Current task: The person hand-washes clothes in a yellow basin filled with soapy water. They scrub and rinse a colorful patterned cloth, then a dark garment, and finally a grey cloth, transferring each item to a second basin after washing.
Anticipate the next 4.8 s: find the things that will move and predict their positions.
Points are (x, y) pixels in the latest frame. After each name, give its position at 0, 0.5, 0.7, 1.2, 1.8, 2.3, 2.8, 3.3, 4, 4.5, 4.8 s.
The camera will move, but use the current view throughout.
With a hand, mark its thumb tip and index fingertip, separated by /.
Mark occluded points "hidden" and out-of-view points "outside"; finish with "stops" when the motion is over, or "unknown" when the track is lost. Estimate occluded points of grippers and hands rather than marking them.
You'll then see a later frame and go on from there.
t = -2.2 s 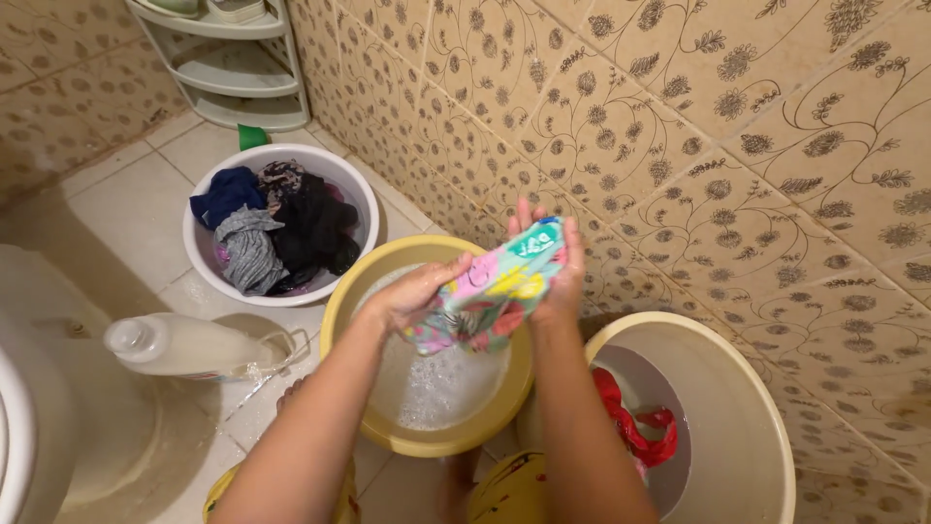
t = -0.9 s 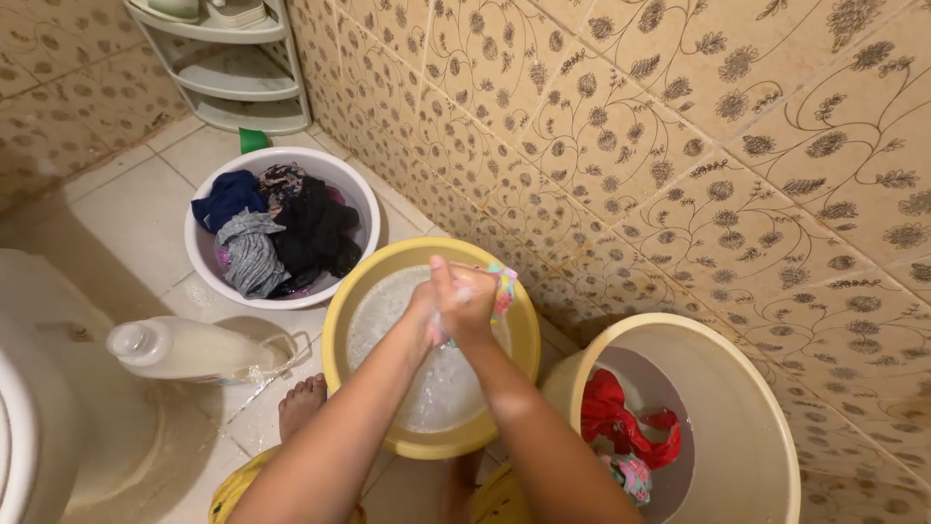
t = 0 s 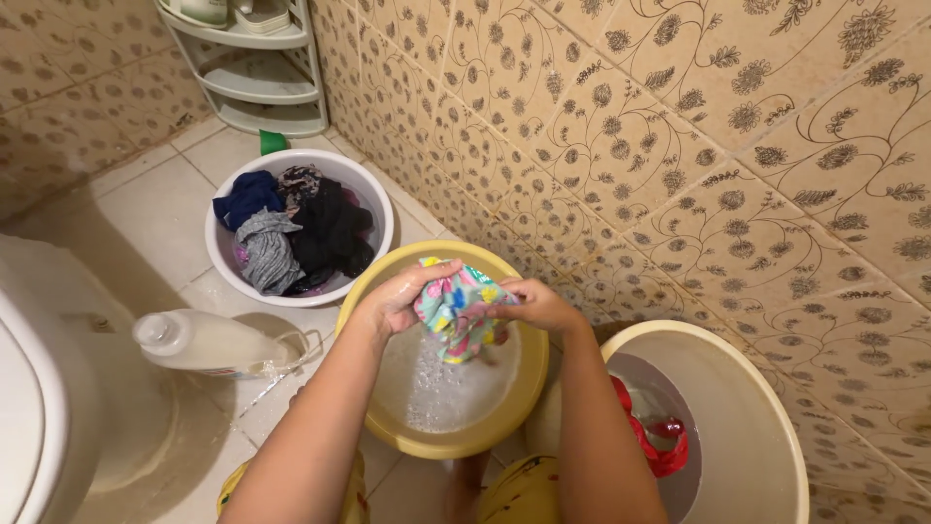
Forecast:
colorful patterned cloth: (461, 307) (465, 304) (451, 316) (423, 334) (428, 296) (400, 328) (424, 308) (423, 332) (424, 300) (412, 294) (417, 302)
left hand: (454, 258)/(469, 274) (463, 286)/(474, 302) (464, 320)/(454, 329) (411, 361)/(418, 358) (404, 257)/(418, 274) (392, 362)/(379, 361) (414, 258)/(433, 272) (435, 308)/(435, 327) (407, 280)/(421, 294) (428, 276)/(432, 286) (425, 323)/(422, 285)
right hand: (489, 307)/(482, 298) (459, 263)/(460, 288) (477, 263)/(481, 260) (439, 363)/(424, 355) (468, 279)/(452, 279) (411, 363)/(409, 340) (423, 281)/(430, 271) (438, 283)/(445, 269) (454, 262)/(446, 254) (399, 279)/(398, 276) (436, 307)/(443, 307)

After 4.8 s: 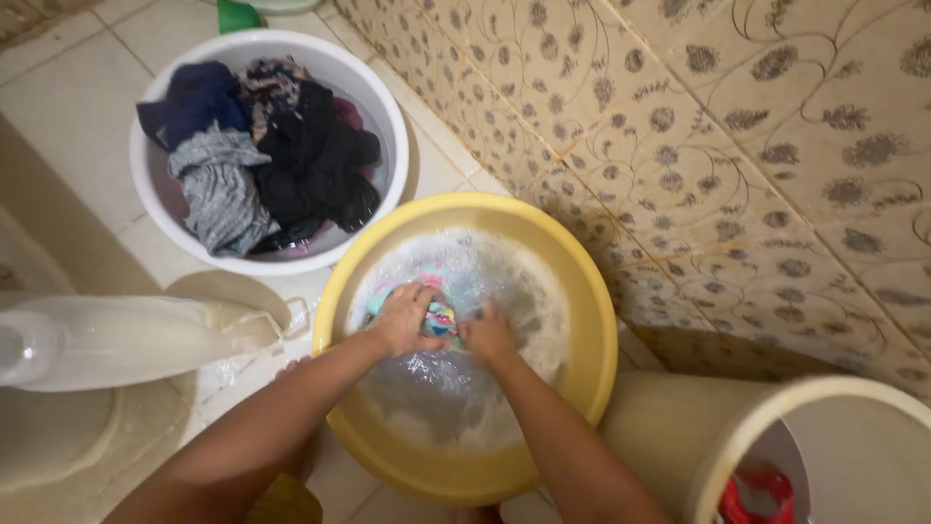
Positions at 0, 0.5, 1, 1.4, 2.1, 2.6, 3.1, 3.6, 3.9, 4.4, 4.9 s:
colorful patterned cloth: (431, 310) (537, 290) (501, 323) (489, 399) (593, 416) (551, 365) (739, 517) stops
black garment with waistband: (303, 137) (303, 137) (303, 137) (303, 137) (303, 137) (303, 137) (303, 137) (244, 214) (220, 168) (402, 265) (430, 332)
left hand: (441, 339)/(437, 289) (470, 300)/(454, 275) (490, 351)/(518, 326) (524, 349)/(525, 370) (599, 446)/(693, 462) (544, 403)/(535, 380) (390, 330)/(373, 311) (324, 256)/(286, 192) (291, 201)/(269, 184) (423, 254)/(408, 254) (399, 323)/(403, 317)
right hand: (453, 315)/(463, 315) (643, 282)/(612, 280) (527, 261)/(506, 258) (492, 425)/(508, 416) (626, 476)/(570, 419) (570, 392)/(571, 356) outside/(846, 442) (428, 352)/(425, 322) (445, 387)/(448, 372) (486, 253)/(467, 255) (473, 350)/(475, 342)

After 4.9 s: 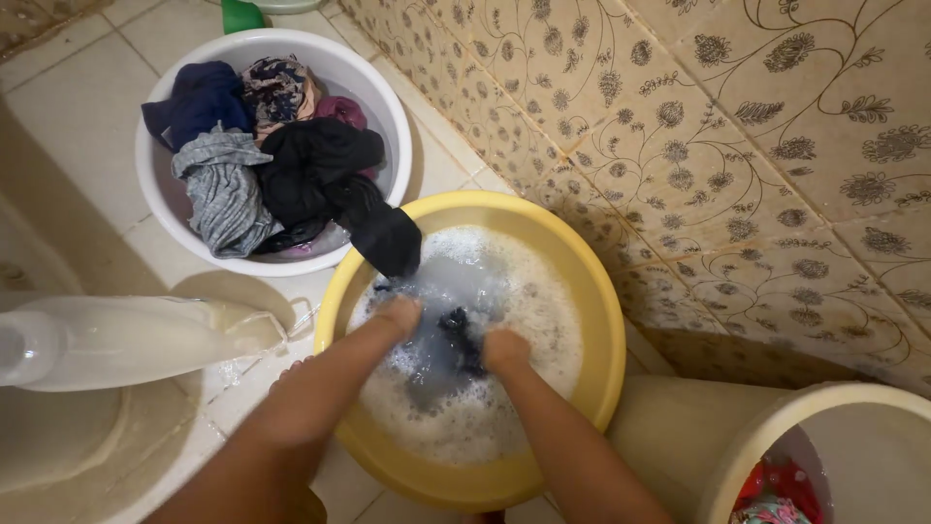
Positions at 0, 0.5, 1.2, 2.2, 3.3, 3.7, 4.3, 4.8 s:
black garment with waistband: (444, 329) (450, 318) (457, 307) (463, 340) (493, 341) (546, 385) (506, 411) (523, 393)
left hand: (409, 313)/(413, 307) (475, 250)/(496, 226) (453, 369)/(450, 367) (453, 280)/(472, 300) (460, 268)/(445, 238) (466, 319)/(480, 268) (534, 334)/(537, 337) (522, 306)/(528, 318)
right hand: (485, 343)/(487, 335) (490, 323)/(487, 328) (493, 360)/(482, 320) (462, 283)/(461, 296) (548, 314)/(544, 281) (578, 330)/(552, 319) (583, 385)/(568, 361) (583, 272)/(570, 299)

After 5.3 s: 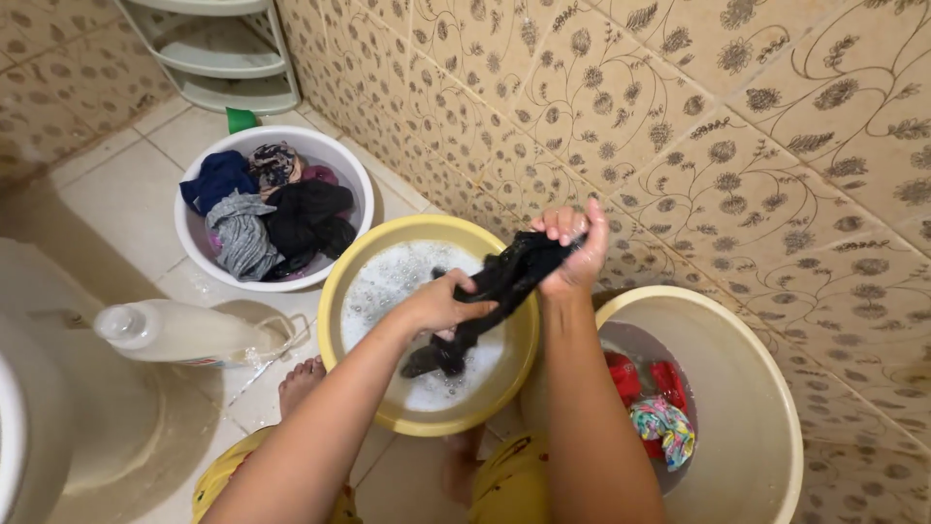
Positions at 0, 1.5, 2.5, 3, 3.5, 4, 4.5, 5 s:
black garment with waistband: (492, 295) (452, 279) (454, 369) (443, 318) (436, 316) (423, 315) (427, 304) (442, 294)
left hand: (482, 307)/(470, 299) (406, 225)/(426, 230) (398, 352)/(407, 337) (402, 258)/(419, 272) (425, 301)/(439, 315) (430, 280)/(441, 317) (412, 286)/(421, 298) (440, 278)/(449, 291)
right hand: (597, 203)/(580, 242) (509, 247)/(491, 237) (463, 365)/(465, 338) (485, 263)/(474, 264) (390, 296)/(390, 292) (445, 236)/(457, 230) (459, 286)/(454, 282) (395, 306)/(400, 311)

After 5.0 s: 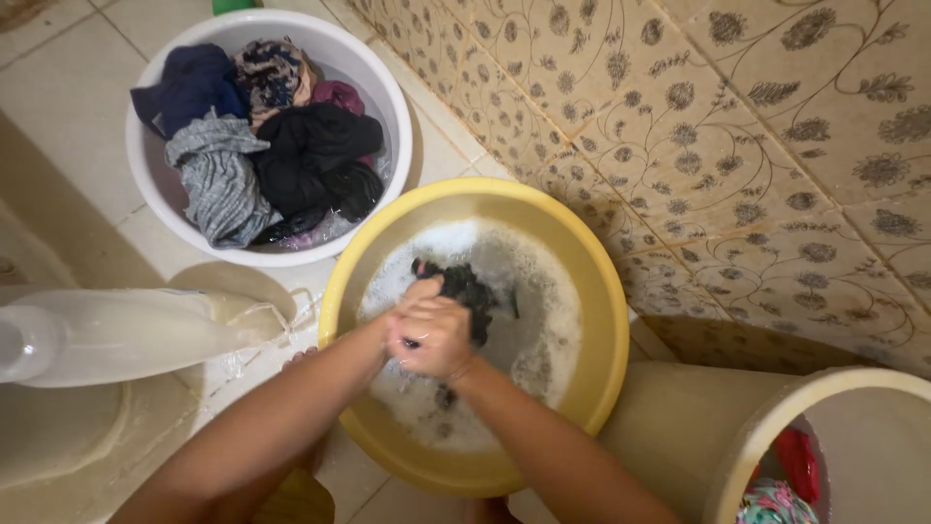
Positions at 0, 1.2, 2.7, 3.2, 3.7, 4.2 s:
black garment with waistband: (457, 306) (458, 325) (459, 329) (458, 327) (457, 303) (458, 309)
left hand: (452, 278)/(463, 293) (457, 276)/(474, 292) (462, 255)/(477, 269) (473, 297)/(475, 310) (445, 264)/(458, 279) (468, 279)/(477, 295)
right hand: (400, 330)/(407, 336) (454, 242)/(454, 256) (435, 270)/(440, 269) (504, 225)/(493, 249) (489, 333)/(490, 318) (426, 263)/(437, 268)

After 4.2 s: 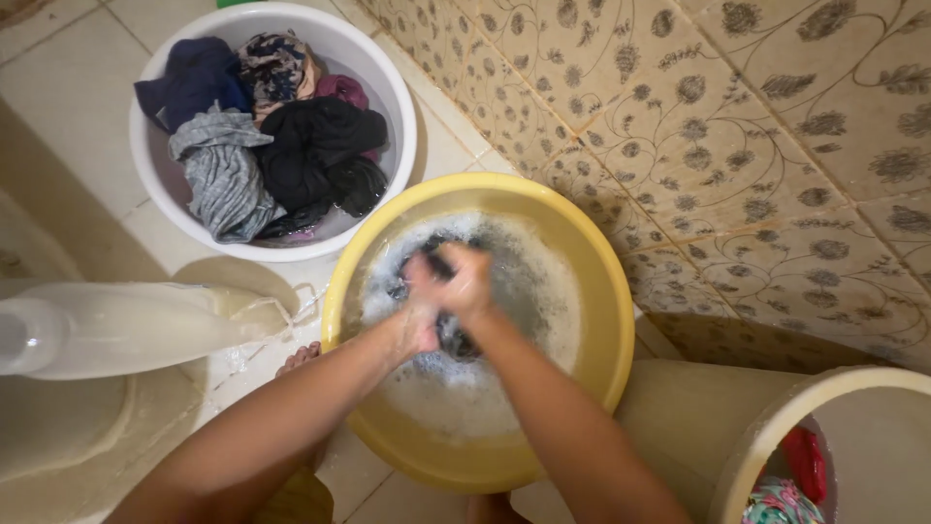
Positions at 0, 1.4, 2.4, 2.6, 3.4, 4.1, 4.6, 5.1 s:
black garment with waistband: (448, 303) (449, 330) (455, 303) (435, 328) (474, 285) (442, 299) (448, 325) (482, 301)
left hand: (458, 273)/(467, 288) (427, 332)/(408, 304) (451, 273)/(461, 283) (451, 295)/(451, 301) (471, 247)/(475, 261) (458, 282)/(456, 285) (437, 310)/(436, 312) (455, 256)/(473, 271)
right hand: (414, 257)/(425, 262) (457, 330)/(464, 310) (425, 276)/(426, 300) (474, 244)/(478, 239) (451, 257)/(453, 262) (451, 241)/(463, 241) (456, 319)/(462, 311) (443, 233)/(449, 260)

